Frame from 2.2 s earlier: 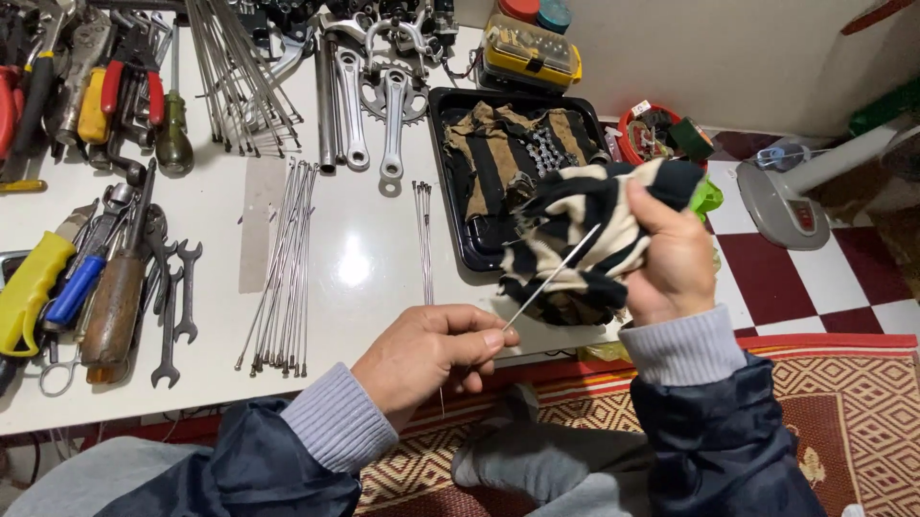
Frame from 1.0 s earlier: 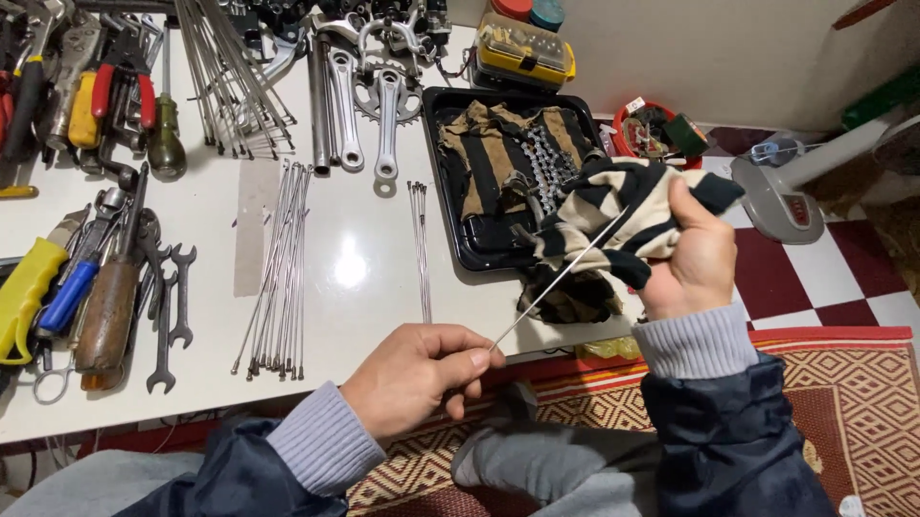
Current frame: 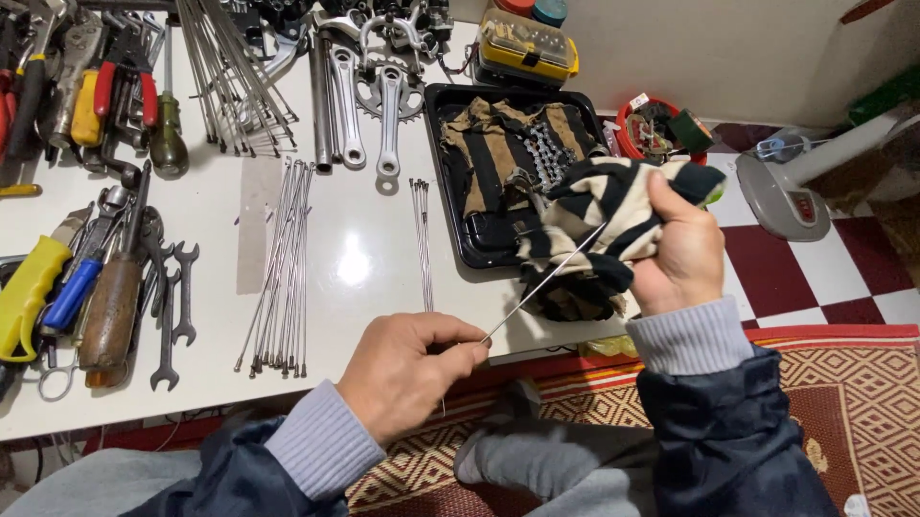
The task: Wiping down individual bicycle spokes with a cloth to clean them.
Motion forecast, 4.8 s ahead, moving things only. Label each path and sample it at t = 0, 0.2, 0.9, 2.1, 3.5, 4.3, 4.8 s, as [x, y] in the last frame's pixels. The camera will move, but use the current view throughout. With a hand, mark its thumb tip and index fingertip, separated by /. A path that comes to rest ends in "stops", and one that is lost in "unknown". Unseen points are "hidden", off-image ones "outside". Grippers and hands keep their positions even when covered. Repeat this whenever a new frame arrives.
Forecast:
black and cream striped cloth: [611, 230] [593, 246] [590, 226] [502, 322] [523, 272] [554, 274] [560, 269]
thin steel bicycle spoke: [568, 258] [549, 237] [553, 251] [486, 268] [531, 245] [542, 264] [538, 272]
left hand: [477, 358]/[487, 351] [468, 333]/[475, 327] [464, 345]/[466, 340] [478, 289]/[472, 265] [489, 300]/[503, 282] [484, 336]/[493, 324] [480, 335]/[489, 334]
right hand: [662, 180]/[649, 175] [637, 207]/[614, 193] [636, 175]/[630, 173] [497, 297]/[484, 284] [546, 267]/[513, 227] [587, 228]/[571, 215] [594, 216]/[576, 209]

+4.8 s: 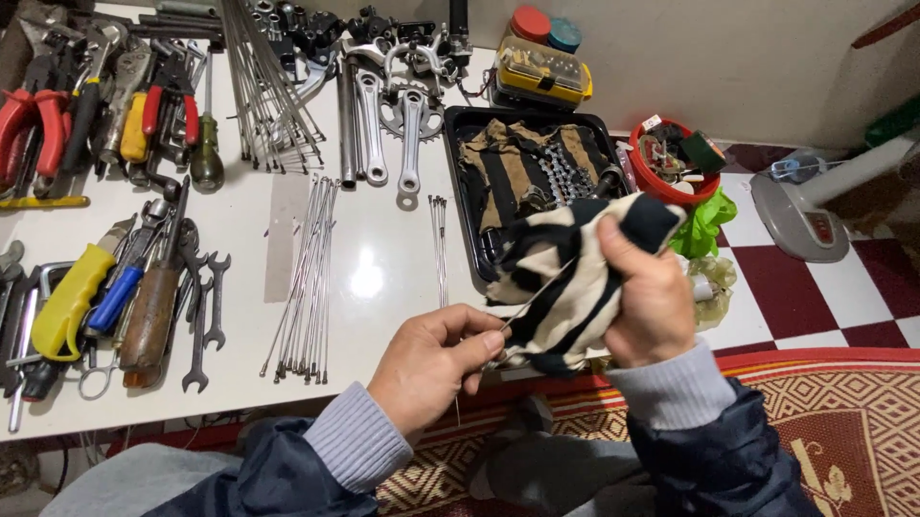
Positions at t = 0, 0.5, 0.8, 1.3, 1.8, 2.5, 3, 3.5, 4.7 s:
black and cream striped cloth: [575, 280] [556, 300] [585, 276] [537, 305] [570, 280] [559, 289] [568, 281] [530, 321] [570, 287]
thin steel bicycle spoke: [553, 283] [538, 289] [556, 283] [546, 264] [552, 283] [545, 287] [550, 282] [554, 260] [547, 285]
right hand: [608, 230]/[591, 223] [581, 254]/[570, 241] [636, 226]/[612, 210] [554, 271]/[536, 246] [607, 229]/[592, 214] [595, 239]/[595, 204] [615, 226]/[593, 216] [567, 262]/[557, 251] [606, 238]/[599, 228]

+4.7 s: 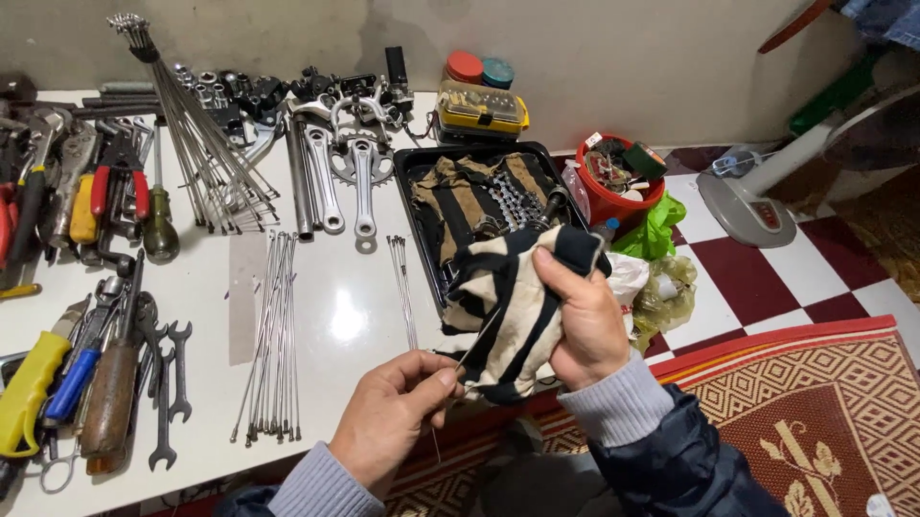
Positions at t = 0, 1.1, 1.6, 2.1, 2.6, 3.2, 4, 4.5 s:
black and cream striped cloth: [517, 309] [522, 306] [510, 311] [509, 303] [478, 341] [510, 306] [490, 323] [505, 310]
thin steel bicycle spoke: [500, 309] [503, 309] [494, 312] [493, 307] [488, 285] [496, 300] [499, 285] [502, 301]
left hand: [451, 379]/[463, 377] [462, 379]/[468, 379] [454, 381]/[457, 380] [451, 372]/[466, 372] [452, 360]/[467, 358] [457, 376]/[460, 368] [455, 366]/[464, 361] [467, 402]/[477, 389]
right hand: [542, 258]/[535, 249] [550, 258]/[543, 247] [532, 266]/[524, 255] [529, 262]/[524, 252] [489, 302]/[482, 294] [522, 265]/[517, 254] [500, 282]/[494, 278] [520, 264]/[513, 257]

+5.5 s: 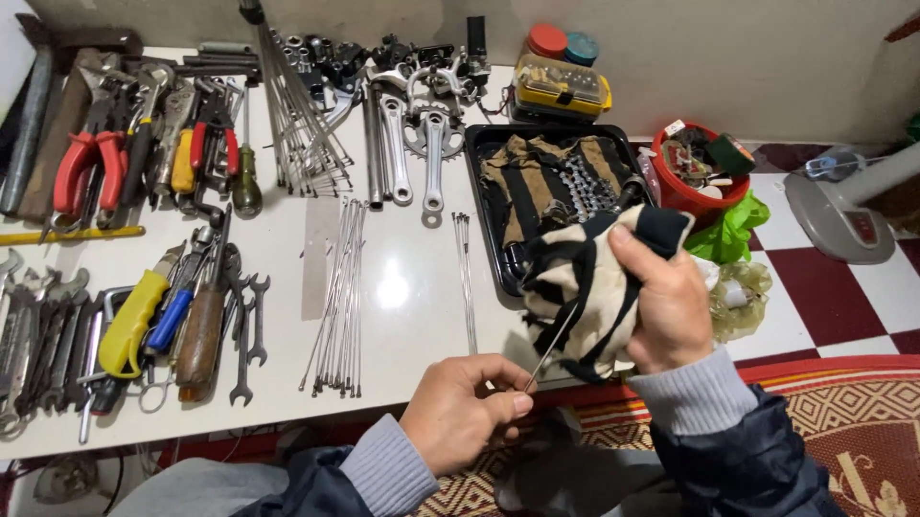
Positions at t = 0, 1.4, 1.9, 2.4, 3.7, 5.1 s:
black and cream striped cloth: [592, 290] [566, 307] [603, 301] [607, 310] [546, 323] [608, 276]
thin steel bicycle spoke: [566, 319] [311, 277] hidden hidden hidden hidden
thin steel bicycle spoke: [471, 330] [471, 330] [471, 330] [467, 342] [584, 268] [595, 300]
left hand: [523, 410]/[530, 402] [305, 339]/[291, 319] [466, 399]/[422, 424] [476, 415]/[479, 414] [514, 382]/[520, 373] [504, 415]/[500, 417]
right hand: [622, 239]/[616, 226] [586, 254]/[582, 249] [635, 247]/[631, 235] [634, 253]/[629, 245] [554, 284]/[545, 280] [633, 223]/[626, 218]

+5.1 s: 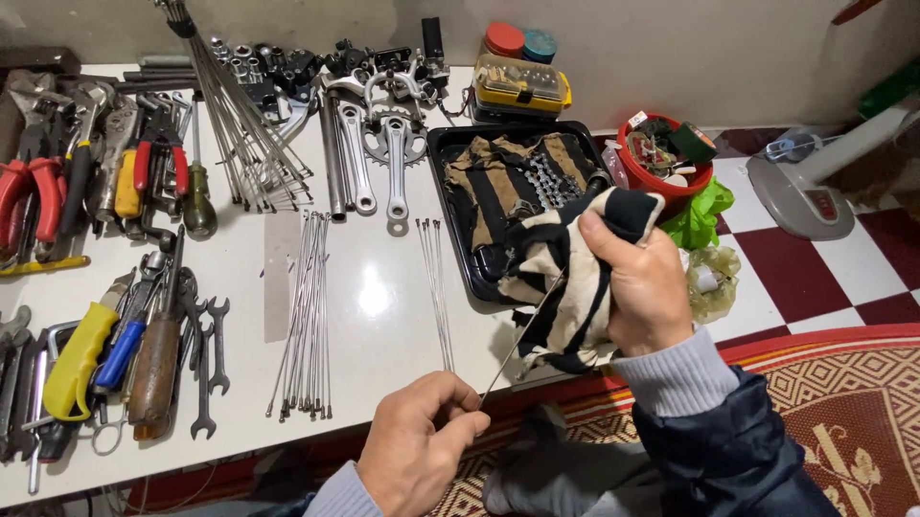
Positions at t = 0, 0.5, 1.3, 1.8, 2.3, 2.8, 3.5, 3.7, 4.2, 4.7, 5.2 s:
black and cream striped cloth: [572, 276] [516, 331] [484, 353] [560, 277] [526, 320] [515, 338] [547, 304] [489, 361] [573, 278] [485, 366] [555, 290]
thin steel bicycle spoke: [540, 307] [524, 266] [499, 259] [536, 315] [532, 274] [528, 274] [536, 293] [506, 279] [544, 304] [500, 269] [535, 307]
left hand: [477, 423]/[473, 425] [482, 407]/[481, 396] [463, 393]/[455, 392] [483, 435]/[490, 431] [474, 408]/[485, 402] [463, 395]/[468, 388] [469, 405]/[474, 397] [466, 394]/[466, 394] [478, 422]/[477, 420] [468, 399]/[463, 399] [479, 419]/[477, 418]
right hand: [592, 221]/[585, 216] [510, 288]/[506, 284] [472, 330]/[465, 322] [576, 225]/[575, 222] [533, 264]/[530, 263] [511, 296]/[510, 291] [559, 256]/[555, 256] [480, 336]/[478, 328] [597, 220]/[593, 211] [475, 335]/[472, 330] [565, 246]/[561, 240]

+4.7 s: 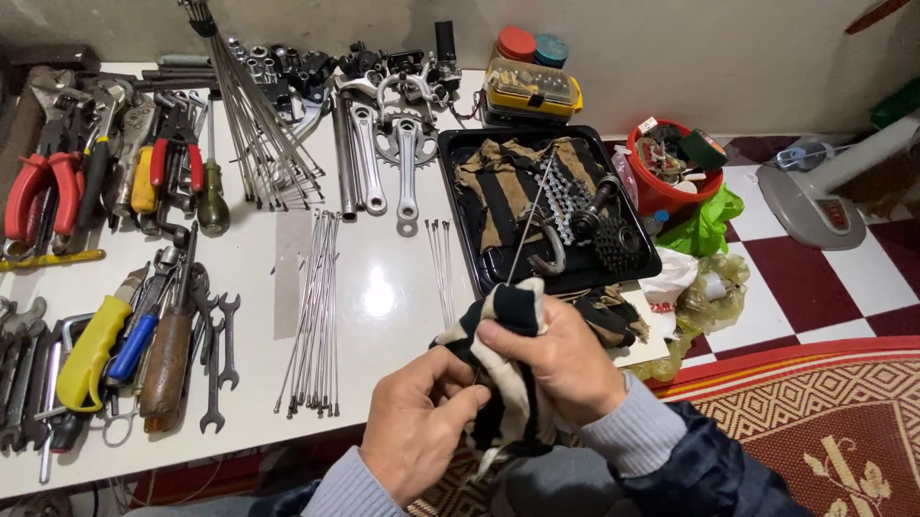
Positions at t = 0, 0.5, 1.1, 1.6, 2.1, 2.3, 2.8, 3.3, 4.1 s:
black and cream striped cloth: [496, 366] [567, 292] [578, 282] [506, 356] [585, 275] [525, 335] [590, 268] [515, 352] [545, 303]
thin steel bicycle spoke: [512, 270] [547, 308] [549, 314] [523, 272] [557, 315] [542, 273] [555, 297] [531, 264] [461, 309]
left hand: [477, 399]/[473, 399] [488, 419]/[486, 418] [499, 426]/[504, 421] [482, 393]/[487, 394] [498, 423]/[508, 425] [492, 402]/[496, 392] [490, 417]/[491, 414] [482, 397]/[484, 389] [388, 353]/[395, 337]
right hand: [486, 335]/[483, 331] [577, 249]/[574, 243] [597, 228]/[593, 224] [501, 331]/[492, 321] [612, 220]/[604, 215] [536, 288]/[524, 285] [609, 214]/[608, 203] [509, 312]/[508, 301] [513, 309]/[521, 276]

